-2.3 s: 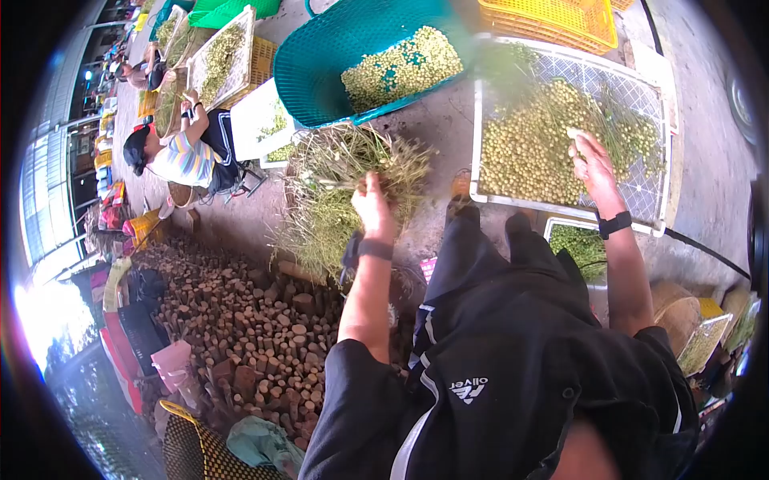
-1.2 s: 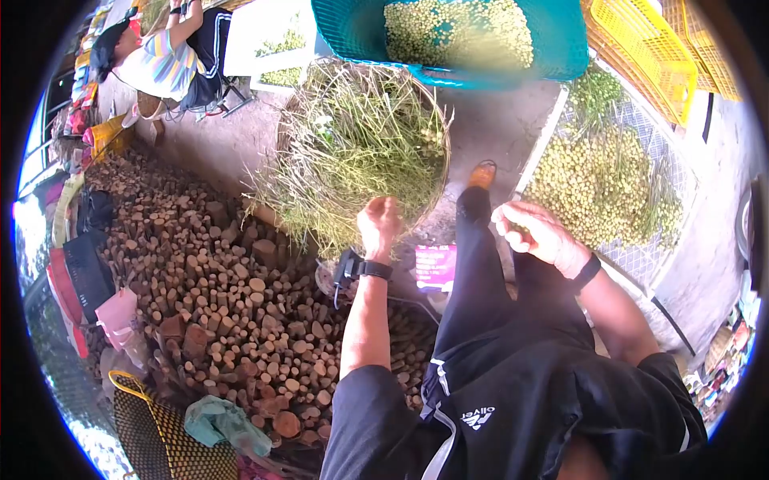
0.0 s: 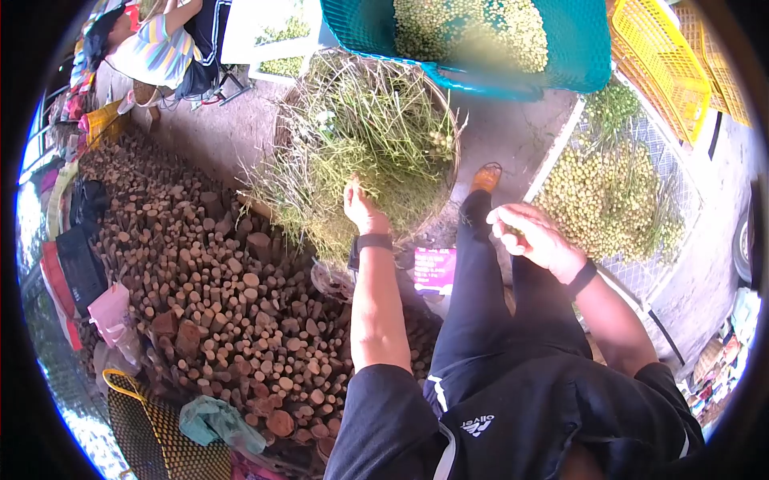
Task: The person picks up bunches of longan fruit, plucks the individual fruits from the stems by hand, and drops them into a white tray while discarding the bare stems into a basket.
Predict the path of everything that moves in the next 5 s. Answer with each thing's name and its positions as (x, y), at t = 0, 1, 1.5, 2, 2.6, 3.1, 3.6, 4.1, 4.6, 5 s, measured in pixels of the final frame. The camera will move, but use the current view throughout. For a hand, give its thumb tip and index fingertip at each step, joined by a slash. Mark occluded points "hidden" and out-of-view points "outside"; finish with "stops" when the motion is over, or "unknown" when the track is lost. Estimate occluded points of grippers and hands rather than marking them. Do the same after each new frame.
handful of small green longans: (512, 230) (458, 234) hidden hidden hidden (601, 340) hidden hidden hidden hidden
left hand: (357, 181)/(356, 178) (352, 192)/(351, 187) (366, 196)/(361, 185) (353, 198)/(354, 197) (538, 241)/(540, 236) (624, 305)/(613, 317) (601, 327)/(598, 327) (590, 314)/(589, 312) (602, 248)/(600, 232) (588, 245)/(583, 231)
right hand: (507, 210)/(495, 220) (447, 219)/(439, 228) (460, 215)/(453, 225) (491, 212)/(482, 224) (593, 252)/(579, 257) (609, 337)/(608, 329) (596, 335)/(589, 328) (590, 338)/(583, 329) (601, 328)/(595, 323) (585, 385)/(578, 381)

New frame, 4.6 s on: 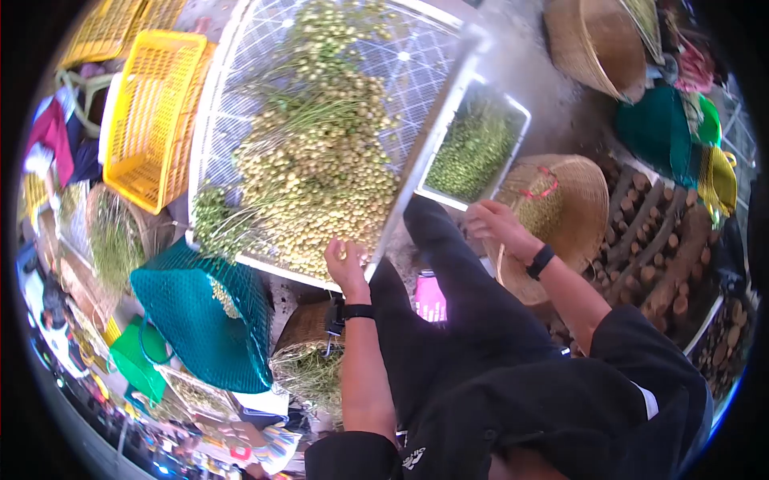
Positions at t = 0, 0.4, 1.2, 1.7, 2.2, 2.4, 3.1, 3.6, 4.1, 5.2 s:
bunch of longan fruit on stems: hidden hidden (270, 200) (270, 200) (270, 200) (270, 200) hidden hidden hidden (318, 270)
left hand: (349, 242)/(335, 238) (335, 305)/(328, 301) (303, 261)/(290, 259) (306, 267)/(293, 263) (306, 276)/(296, 273) (311, 280)/(302, 277) (307, 255)/(296, 252) (314, 257)/(302, 254) (310, 260)/(299, 247) (287, 293)/(302, 281)
right hand: (477, 205)/(469, 212) (584, 212)/(579, 209) (304, 219)/(303, 221) (308, 224)/(302, 222) (323, 318)/(317, 319) (415, 351)/(392, 338) (637, 369)/(641, 362) (485, 428)/(476, 427) (377, 262)/(364, 263) (352, 254)/(343, 245)

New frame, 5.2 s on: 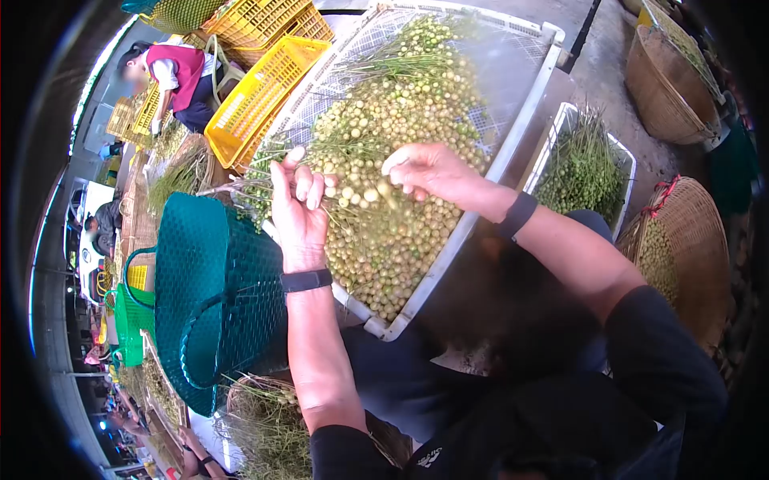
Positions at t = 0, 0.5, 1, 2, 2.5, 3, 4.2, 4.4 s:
bunch of longan fruit on stems: (336, 187) (349, 212) (355, 220) (355, 232) (351, 193) (335, 192) stops
left hand: (273, 167)/(301, 156) (298, 173)/(329, 184) (283, 187)/(312, 208) (280, 196)/(308, 208) (305, 175)/(330, 183) (282, 171)/(307, 180) (279, 182)/(300, 185) (277, 182)/(299, 183)
right hand: (394, 175)/(386, 171) (370, 215)/(376, 207) (365, 206)/(363, 209) (369, 220)/(359, 230) (373, 163)/(370, 171) (391, 155)/(389, 164) (368, 169)/(370, 194) (364, 167)/(371, 180)

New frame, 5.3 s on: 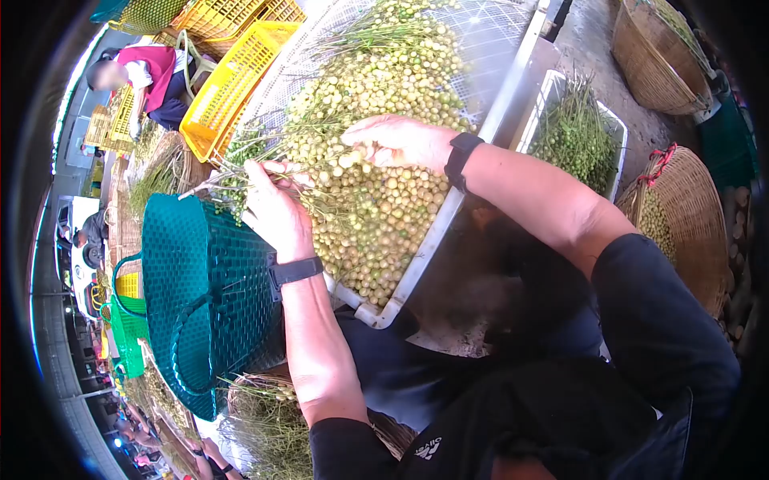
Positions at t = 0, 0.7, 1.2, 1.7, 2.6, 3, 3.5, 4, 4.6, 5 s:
bunch of longan fruit on stems: (318, 170) (324, 169) (312, 177) (311, 174) (308, 160) (307, 158) (308, 172) (315, 169) (315, 168) (313, 176)
left hand: (245, 167)/(274, 168) (258, 159)/(284, 166) (242, 172)/(270, 174) (244, 177)/(269, 175) (247, 163)/(276, 169) (252, 168)/(281, 172) (248, 165)/(279, 170) (254, 163)/(284, 170) (237, 177)/(265, 177) (235, 180)/(264, 179)
right hand: (346, 136)/(348, 144) (342, 142)/(347, 153) (341, 149)/(348, 162) (344, 146)/(338, 152) (341, 145)/(342, 154) (344, 153)/(338, 153) (337, 150)/(340, 157) (342, 150)/(340, 148) (356, 132)/(349, 130) (351, 155)/(353, 153)

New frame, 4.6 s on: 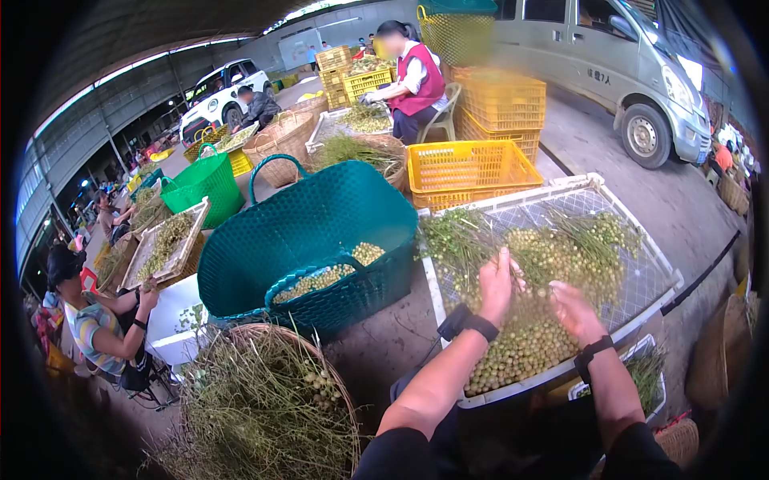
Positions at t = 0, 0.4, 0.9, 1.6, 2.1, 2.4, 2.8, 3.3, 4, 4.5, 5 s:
left hand: (505, 249)/(514, 266) (500, 248)/(511, 265) (493, 250)/(506, 265) (488, 248)/(503, 261) (514, 255)/(524, 272) (513, 255)/(522, 275) (494, 250)/(506, 267) (486, 250)/(498, 262) (493, 252)/(503, 265) (477, 248)/(490, 257) (484, 248)/(492, 257)
right hand: (558, 290)/(553, 285) (549, 299)/(549, 299) (552, 296)/(541, 294) (554, 302)/(549, 297) (552, 288)/(547, 294) (553, 290)/(551, 294) (555, 295)/(551, 297) (546, 297)/(536, 289) (550, 297)/(540, 304) (565, 283)/(549, 286) (551, 303)/(551, 291)

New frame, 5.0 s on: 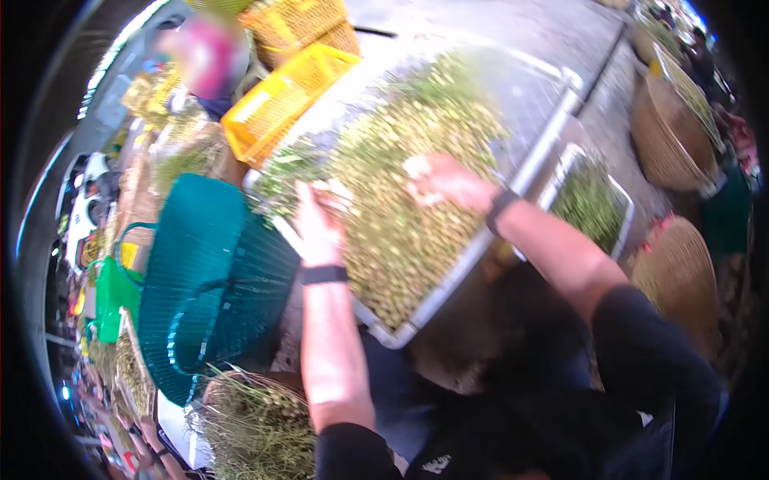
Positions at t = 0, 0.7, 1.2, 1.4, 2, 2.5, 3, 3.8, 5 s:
bunch of longan fruit on stems: (363, 192) (363, 192) (366, 193) (370, 193) (367, 196) (362, 212) (357, 215) (355, 227) (353, 220)
left hand: (297, 182)/(313, 184) (295, 189)/(318, 188) (295, 189)/(317, 185) (300, 187)/(322, 184) (291, 190)/(309, 188) (295, 195)/(309, 182) stops
right hand: (413, 185)/(407, 172) (475, 158)/(477, 159) (491, 175)/(499, 182) (403, 187)/(399, 188) (411, 182)/(405, 184) (395, 223)/(397, 218) (395, 210)/(390, 214) (392, 220)/(387, 234) (403, 200)/(393, 209)

